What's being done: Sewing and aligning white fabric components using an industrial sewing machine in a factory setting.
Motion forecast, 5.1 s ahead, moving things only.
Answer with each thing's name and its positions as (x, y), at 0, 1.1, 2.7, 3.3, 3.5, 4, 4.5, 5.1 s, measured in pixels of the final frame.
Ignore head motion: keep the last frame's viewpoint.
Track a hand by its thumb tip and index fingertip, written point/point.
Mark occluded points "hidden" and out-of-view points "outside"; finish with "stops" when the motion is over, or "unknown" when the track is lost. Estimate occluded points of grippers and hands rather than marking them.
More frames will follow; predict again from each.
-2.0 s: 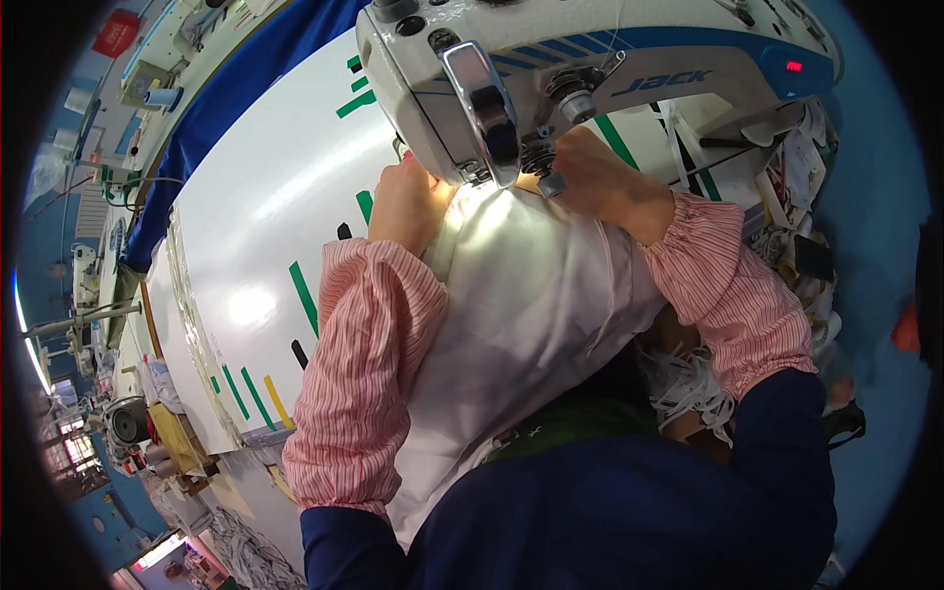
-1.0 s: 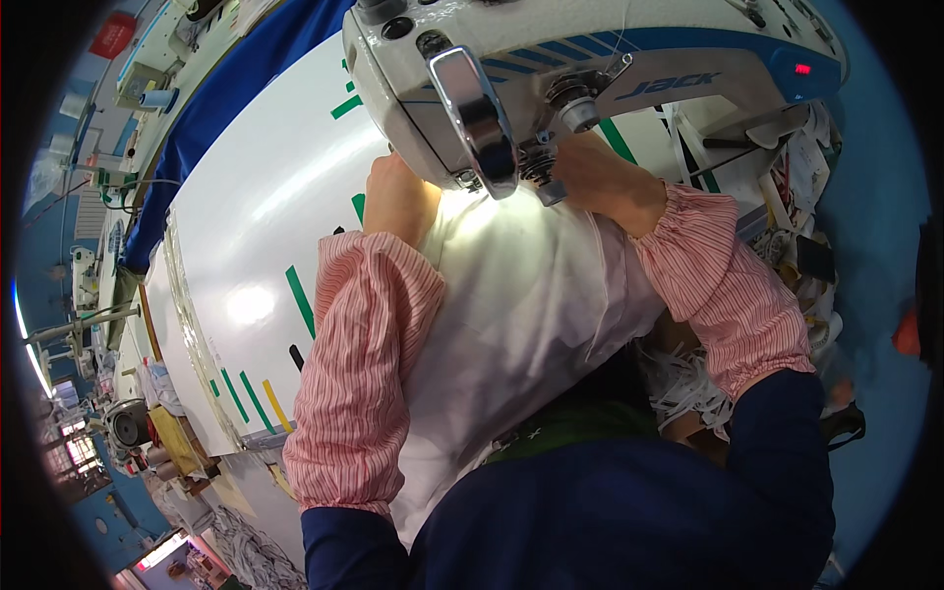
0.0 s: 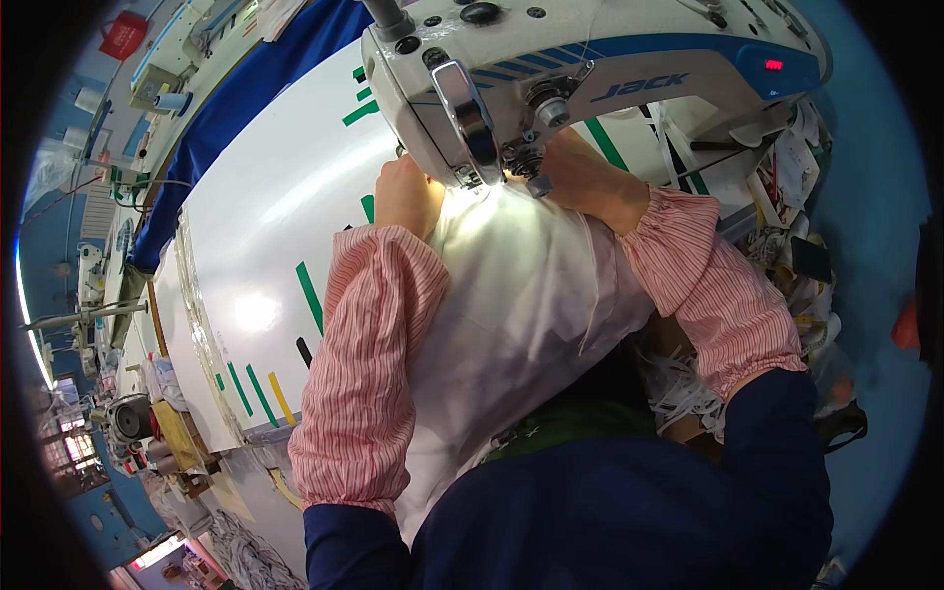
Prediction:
large white fabric piece: (509, 313) (470, 371) (327, 260) (306, 252) (299, 253) (322, 280) (344, 266) (361, 287)
left hand: (435, 168)/(435, 164) (432, 515)/(384, 481) (492, 272)/(494, 223) (470, 238)/(478, 210) (463, 231)/(479, 214) (494, 291)/(505, 256) (489, 289)/(495, 256) (454, 289)/(449, 284)
right hand: (529, 178)/(535, 180) (597, 184)/(596, 162) (552, 300)/(533, 288) (530, 264)/(508, 250) (525, 261)/(506, 247) (540, 333)/(523, 320) (570, 319)/(561, 302) (525, 365)/(517, 358)

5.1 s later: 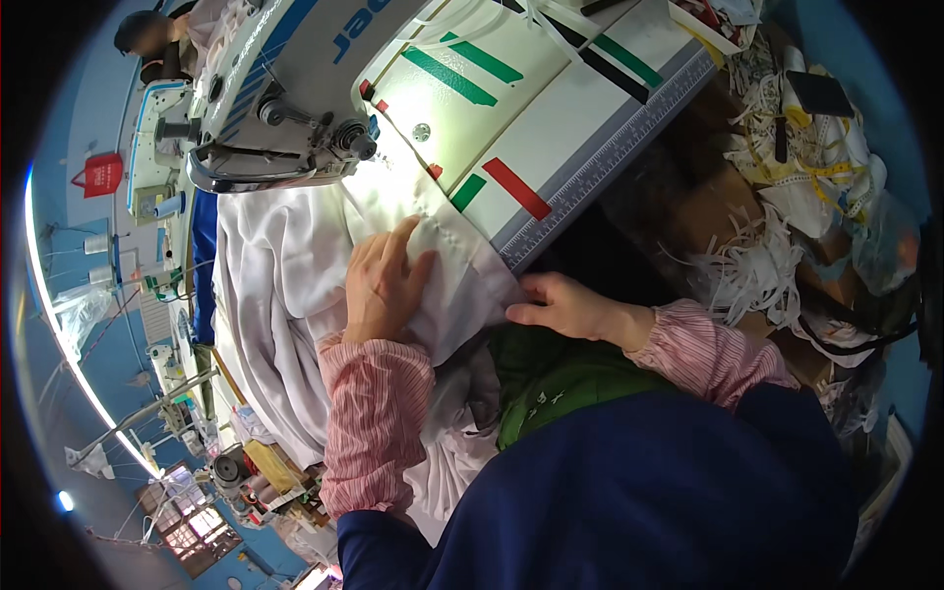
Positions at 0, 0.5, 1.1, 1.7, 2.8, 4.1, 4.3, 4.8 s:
large white fabric piece: (332, 288) (330, 286) (314, 278) (320, 284) (334, 302) (290, 276) (283, 275) (273, 273)
left hand: (419, 258)/(410, 255) (420, 228)/(416, 208) (422, 223)/(419, 186) (449, 250)/(454, 218) (484, 281)/(482, 262) (442, 226)/(433, 200) (426, 210)/(418, 184) (414, 211)/(414, 182)
right hand: (512, 307)/(508, 303) (534, 326)/(550, 327) (542, 306)/(560, 312) (509, 279)/(519, 292) (526, 275)/(513, 268) (484, 240)/(477, 233) (465, 222)/(457, 215) (446, 204)/(433, 194)

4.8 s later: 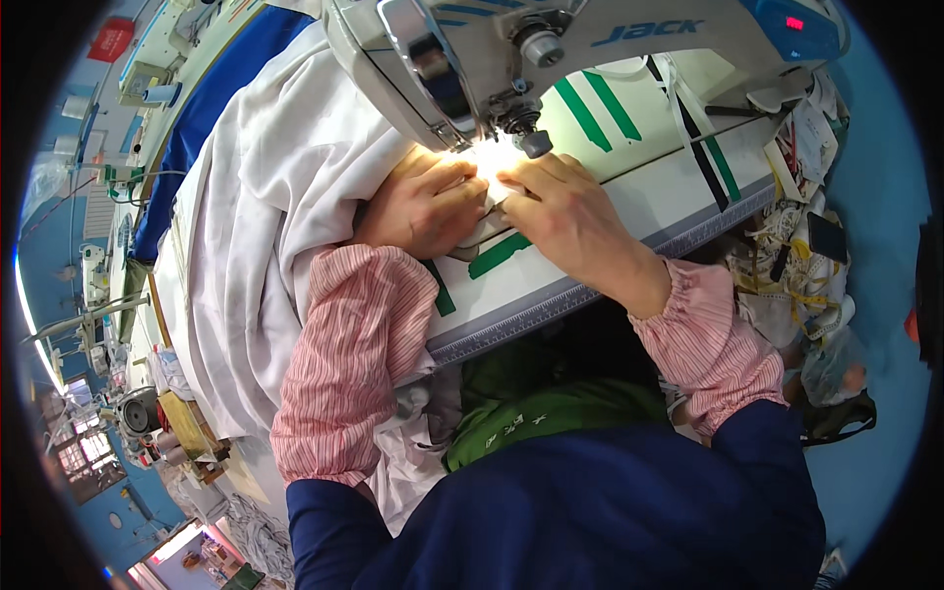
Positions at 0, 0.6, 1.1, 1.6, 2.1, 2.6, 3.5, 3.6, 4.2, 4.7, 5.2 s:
large white fabric piece: (280, 221) (281, 221) (271, 209) (260, 209) (257, 214) (280, 235) (291, 237) (282, 245) (258, 241) (275, 260) (273, 250)
narrow white ribbon strip: hidden hidden hidden hidden hidden hidden (623, 75) (590, 97) (453, 161) (497, 159) (488, 162)
left hand: (468, 212)/(487, 184) (468, 216)/(486, 190) (453, 183)/(458, 164) (439, 163)/(441, 135) (434, 195)/(429, 176) (467, 222)/(452, 193) (496, 201)/(488, 166) (519, 195)/(517, 165) (380, 199)/(376, 202) (464, 201)/(457, 196) (446, 185)/(449, 182)
right hand: (515, 221)/(508, 206) (516, 242)/(503, 211) (508, 210)/(494, 180) (506, 201)/(493, 165) (466, 266)/(447, 246) (545, 262)/(539, 254) (578, 113)/(585, 100) (551, 165)/(557, 156) (535, 112)/(549, 109) (554, 124)/(561, 116) (565, 141)/(558, 133)

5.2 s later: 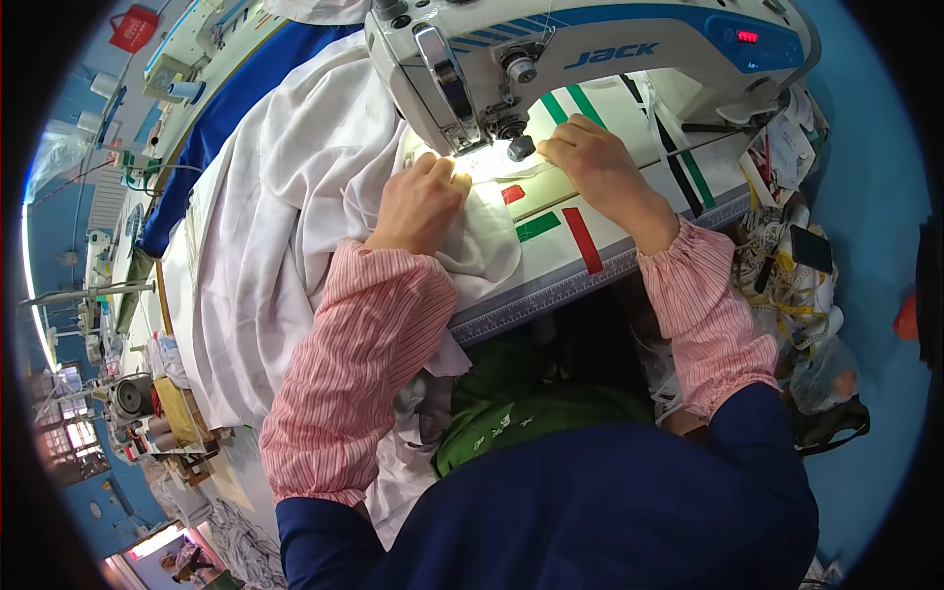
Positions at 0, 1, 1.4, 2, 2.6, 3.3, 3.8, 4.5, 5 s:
large white fabric piece: (295, 229) (296, 214) (296, 210) (293, 216) (285, 222) (288, 221) (278, 248) (260, 388) (278, 489)
narrow white ribbon strip: (487, 173) (480, 170) (479, 168) (475, 165) (469, 163) (469, 167) (402, 203) (402, 203) hidden
left hand: (449, 192)/(452, 189) (448, 194)/(450, 190) (448, 194)/(453, 184) (449, 194)/(455, 179) (447, 189)/(448, 187) (452, 195)/(456, 181) (381, 216)/(386, 197) (313, 367)/(303, 344) (413, 432)/(411, 417)
right hand: (555, 156)/(548, 149) (512, 193)/(534, 150) (527, 171)/(561, 133) (533, 166)/(570, 129) (505, 148)/(517, 130) (511, 172)/(519, 166) (503, 271)/(489, 245) (431, 285)/(413, 281) (478, 460)/(464, 450)

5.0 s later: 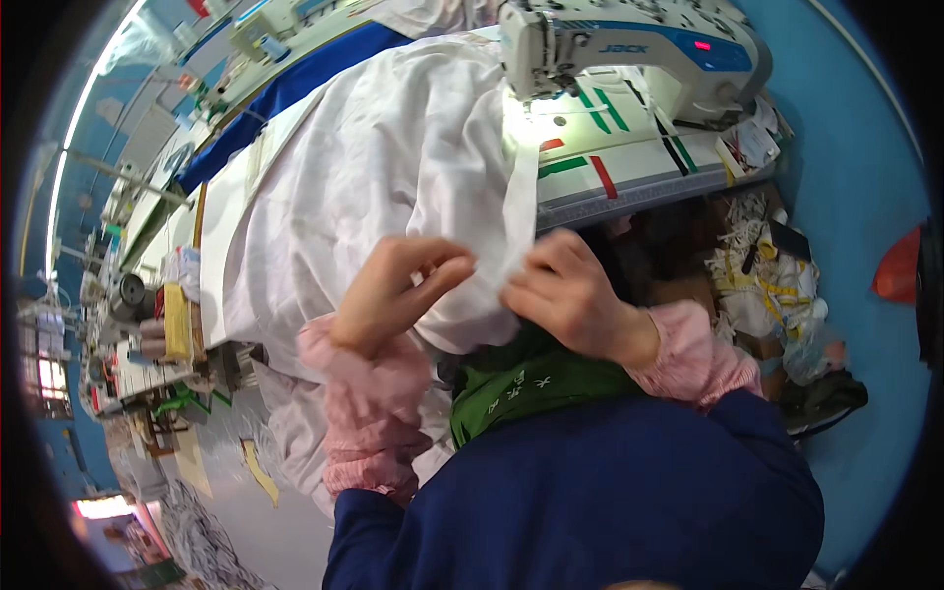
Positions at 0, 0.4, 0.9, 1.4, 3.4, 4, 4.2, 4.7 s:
large white fabric piece: (383, 199) (414, 180) (407, 147) (422, 141) (453, 232) (411, 211) (414, 220) (442, 225)
left hand: (479, 255)/(475, 254) (531, 196)/(526, 169) (511, 147)/(504, 131) (475, 118)/(476, 93) (484, 298)/(504, 287) (399, 373)/(423, 361) (358, 351)/(376, 339) (494, 325)/(505, 286)
right hand: (526, 307)/(516, 290) (595, 313)/(592, 303) (584, 259)/(578, 241) (565, 201)/(555, 186) (559, 438)/(576, 418) (399, 358)/(380, 353) (490, 294)/(488, 289) (599, 356)/(594, 349)

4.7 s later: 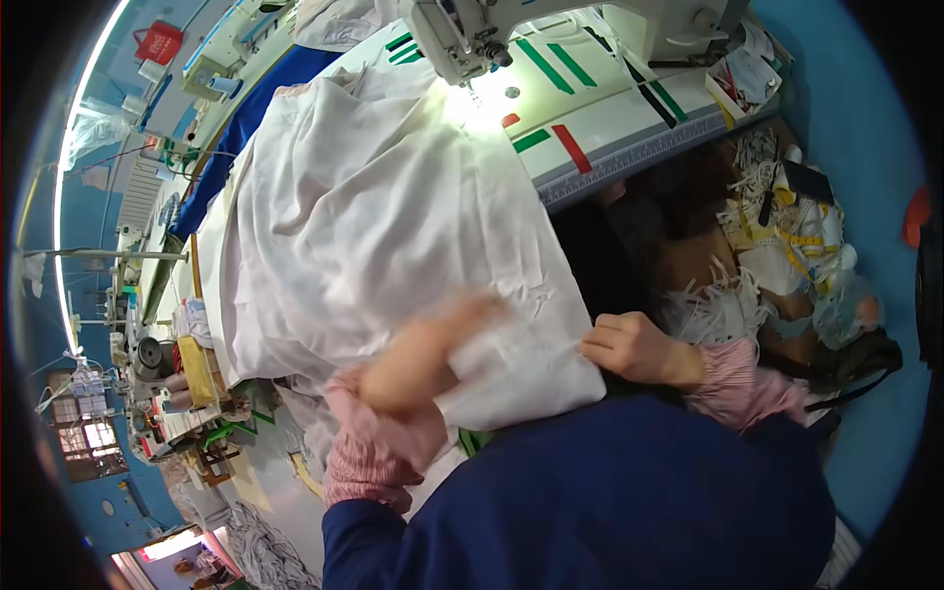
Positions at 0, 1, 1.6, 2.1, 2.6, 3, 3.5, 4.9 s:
large white fabric piece: (398, 243) (413, 191) (403, 190) (401, 190) (356, 248) (365, 265) (365, 273) (467, 451)
left hand: (466, 344)/(469, 303) (363, 175)/(335, 157) (348, 132)/(325, 117) (341, 104)/(320, 98) (346, 298)/(311, 268) (265, 271)/(266, 267) (227, 215)/(227, 203) (557, 541)/(571, 538)
right hand: (593, 357)/(585, 351) (563, 227)/(551, 215) (524, 152)/(516, 145) (506, 123)/(497, 112) (477, 245)/(477, 215) (566, 245)/(571, 212) (393, 503)/(398, 463) (588, 573)/(577, 568)

